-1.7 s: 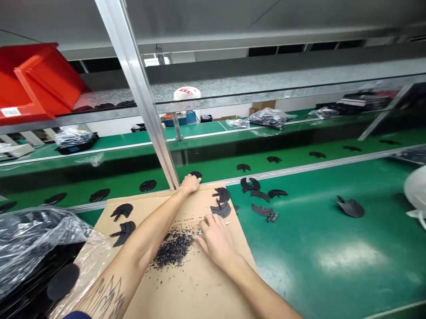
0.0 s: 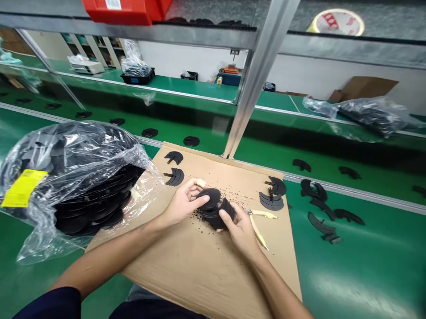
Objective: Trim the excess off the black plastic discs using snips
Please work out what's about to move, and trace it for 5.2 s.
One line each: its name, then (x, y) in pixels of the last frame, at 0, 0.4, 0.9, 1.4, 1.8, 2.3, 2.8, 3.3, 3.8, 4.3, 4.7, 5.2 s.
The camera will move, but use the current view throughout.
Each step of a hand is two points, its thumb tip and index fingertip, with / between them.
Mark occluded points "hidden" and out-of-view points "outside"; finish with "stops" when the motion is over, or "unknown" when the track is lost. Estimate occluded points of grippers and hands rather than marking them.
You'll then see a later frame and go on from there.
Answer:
curved black plastic piece with stem: (223, 213) (220, 213) (219, 215) (217, 219) (217, 218) (218, 215) (212, 216) (212, 218) (211, 222) (212, 219) (205, 225) (208, 215)
black plastic disc: (209, 199) (208, 206) (205, 206) (209, 212) (209, 211) (209, 209) (205, 209) (205, 211) (204, 215) (206, 213) (199, 218) (202, 209)
left hand: (210, 196)/(204, 188) (208, 203)/(205, 200) (210, 210)/(211, 200) (211, 215)/(220, 204) (211, 214)/(220, 198) (216, 216)/(215, 213) (215, 221)/(214, 211) (214, 220)/(218, 212) (213, 223)/(216, 216) (204, 217)/(219, 218) (213, 223)/(212, 224) (215, 223)/(218, 213)
right hand: (220, 206)/(216, 202) (216, 211)/(215, 211) (216, 210)/(221, 221) (214, 213)/(220, 223) (213, 215)/(217, 222) (218, 212)/(217, 218) (219, 220)/(214, 219) (216, 222)/(213, 222) (215, 223)/(215, 228) (213, 225)/(213, 226) (215, 225)/(211, 225) (220, 222)/(218, 211)

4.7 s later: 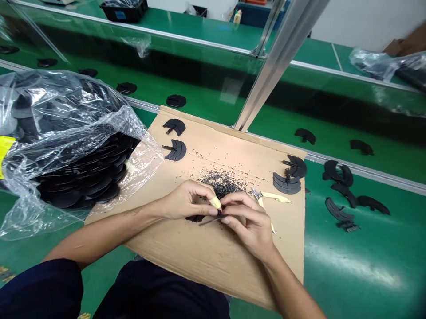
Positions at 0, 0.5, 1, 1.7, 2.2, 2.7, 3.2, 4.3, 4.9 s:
yellow-handled snips: (266, 199) (266, 199) (271, 196) (240, 204) (240, 206) (241, 212) (247, 202) (238, 210) (238, 213)
curved black plastic piece with stem: (212, 215) (215, 202) (206, 187) (214, 193) (213, 196) (216, 200) (219, 196) (217, 206) (218, 211)
black plastic disc: (205, 214) (210, 200) (202, 186) (208, 190) (208, 195) (212, 199) (215, 195) (214, 204) (214, 209)
left hand: (221, 212)/(220, 211) (223, 211)/(227, 199) (218, 194)/(222, 183) (218, 196)/(221, 189) (220, 203)/(221, 194) (218, 201)/(224, 193) (210, 193)/(223, 189) (219, 207)/(220, 199) (219, 210)/(221, 204)
right hand: (224, 213)/(219, 213) (229, 209)/(228, 197) (263, 203)/(267, 189) (232, 205)/(233, 190) (234, 206)/(234, 195) (234, 207)/(232, 203) (244, 201)/(238, 191) (240, 203)/(235, 194) (243, 204)/(237, 203)

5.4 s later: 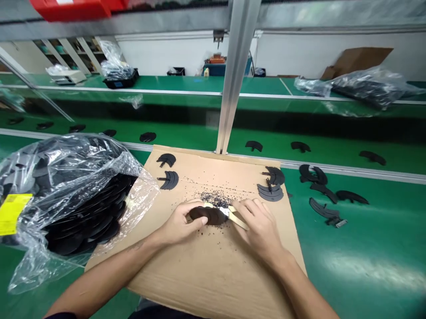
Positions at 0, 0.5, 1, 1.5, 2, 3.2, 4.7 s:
yellow-handled snips: (233, 215) (254, 210) (251, 209) (246, 210) stops
curved black plastic piece with stem: (210, 215) (206, 149) (188, 140) stops
black plastic disc: (205, 214) (204, 149) (188, 140) stops
curved black plastic piece with stem: (167, 159) (167, 159) (167, 159) (193, 182) (222, 216) (219, 220) (217, 227)
black plastic disc: hidden hidden hidden hidden (120, 178) (204, 214) (208, 214)
left hand: (209, 216)/(206, 216) (203, 143)/(205, 147) (176, 145)/(174, 145) (190, 183)/(190, 175) (123, 199)/(120, 199) (206, 210)/(208, 198) (210, 210)/(209, 201)
right hand: (233, 211)/(231, 203) (254, 209)/(254, 207) (246, 207)/(252, 206) (233, 212)/(229, 194) (225, 219)/(218, 210) (213, 216)/(215, 221) (216, 225)/(204, 224)

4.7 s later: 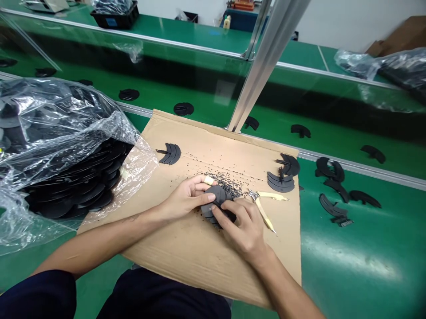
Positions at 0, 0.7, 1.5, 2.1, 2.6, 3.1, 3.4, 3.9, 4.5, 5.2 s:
yellow-handled snips: (264, 203) (264, 203) (264, 203) (264, 203) (264, 203) (264, 203) (264, 203) (264, 203) (264, 203) (242, 189)
curved black plastic piece with stem: (223, 214) (220, 208) (223, 207) (222, 206) (217, 210) (219, 216) (218, 216) (209, 221) (214, 203) (208, 192)
black plastic disc: (214, 198) (209, 196) (213, 203) (213, 204) (208, 207) (209, 214) (210, 214) (202, 219) (207, 202) (200, 191)
left hand: (217, 195)/(216, 184) (214, 193)/(217, 183) (216, 199)/(220, 197) (219, 206)/(218, 196) (219, 215)/(223, 201) (216, 217)/(223, 206) (217, 216)/(224, 208) (217, 213)/(219, 212) (220, 211)/(222, 195) (209, 193)/(215, 184)
right hand: (222, 210)/(209, 208) (215, 211)/(208, 204) (218, 204)/(218, 202) (222, 205)/(219, 204) (220, 209)/(216, 209) (217, 212)/(217, 217) (216, 212)/(217, 219) (217, 214)/(216, 204) (225, 207)/(225, 200) (242, 192)/(237, 174)

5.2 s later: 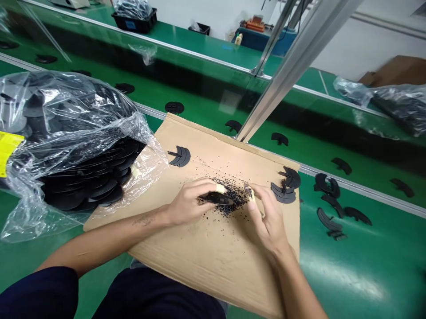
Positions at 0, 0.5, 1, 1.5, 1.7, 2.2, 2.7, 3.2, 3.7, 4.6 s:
yellow-handled snips: (252, 198) (245, 216) (245, 219) (246, 212) (253, 215) (258, 221) (246, 222) (244, 223) (246, 216) (261, 206)
curved black plastic piece with stem: (218, 198) (236, 204) (238, 207) (233, 202) (237, 201) (236, 210) (238, 214) (238, 216) (239, 215) (214, 116)
black plastic disc: (212, 197) (231, 202) (233, 205) (229, 200) (232, 200) (232, 208) (233, 211) (233, 214) (234, 213) (212, 115)
left hand: (221, 199)/(227, 191) (222, 206)/(228, 200) (224, 210)/(229, 204) (220, 202)/(230, 194) (222, 201)/(224, 191) (219, 207)/(227, 206) (224, 214)/(226, 207) (227, 219)/(226, 211) (223, 218)/(228, 207) (208, 122)/(209, 110)
right hand: (251, 201)/(247, 184) (238, 217)/(238, 199) (238, 219)/(236, 204) (239, 212)/(240, 196) (237, 213)/(242, 198) (246, 216)/(244, 205) (243, 216)/(239, 204) (245, 215)/(240, 206) (248, 213)/(240, 203) (260, 209)/(256, 203)

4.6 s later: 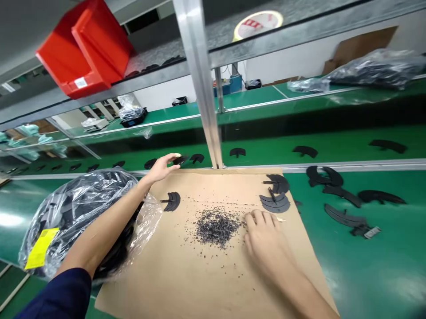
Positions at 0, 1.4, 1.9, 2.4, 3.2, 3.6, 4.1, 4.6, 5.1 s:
curved black plastic piece with stem: (180, 160) (148, 169) stops
black plastic disc: (178, 160) (148, 169) stops
curved black plastic piece with stem: (197, 158) (236, 226) (237, 218) (230, 233) (227, 239) (226, 239) (228, 242) (223, 233) (223, 239)
black plastic disc: hidden (128, 205) (164, 203) (200, 231) (199, 236) (199, 236) (203, 236) (200, 228) (201, 234)
left hand: (181, 165)/(180, 156) (128, 206)/(126, 213) (147, 203)/(157, 198) (199, 228)/(201, 217) (199, 229)/(202, 219) (200, 230)/(202, 221) (193, 218)/(205, 225) (198, 226)/(198, 214) (200, 231)/(205, 215)
right hand: (252, 226)/(246, 221) (223, 235)/(214, 214) (213, 222)/(214, 212) (207, 225)/(210, 225) (203, 232)/(212, 238) (202, 234)/(212, 240) (216, 239)/(202, 237) (217, 235)/(212, 211) (208, 228)/(206, 230)

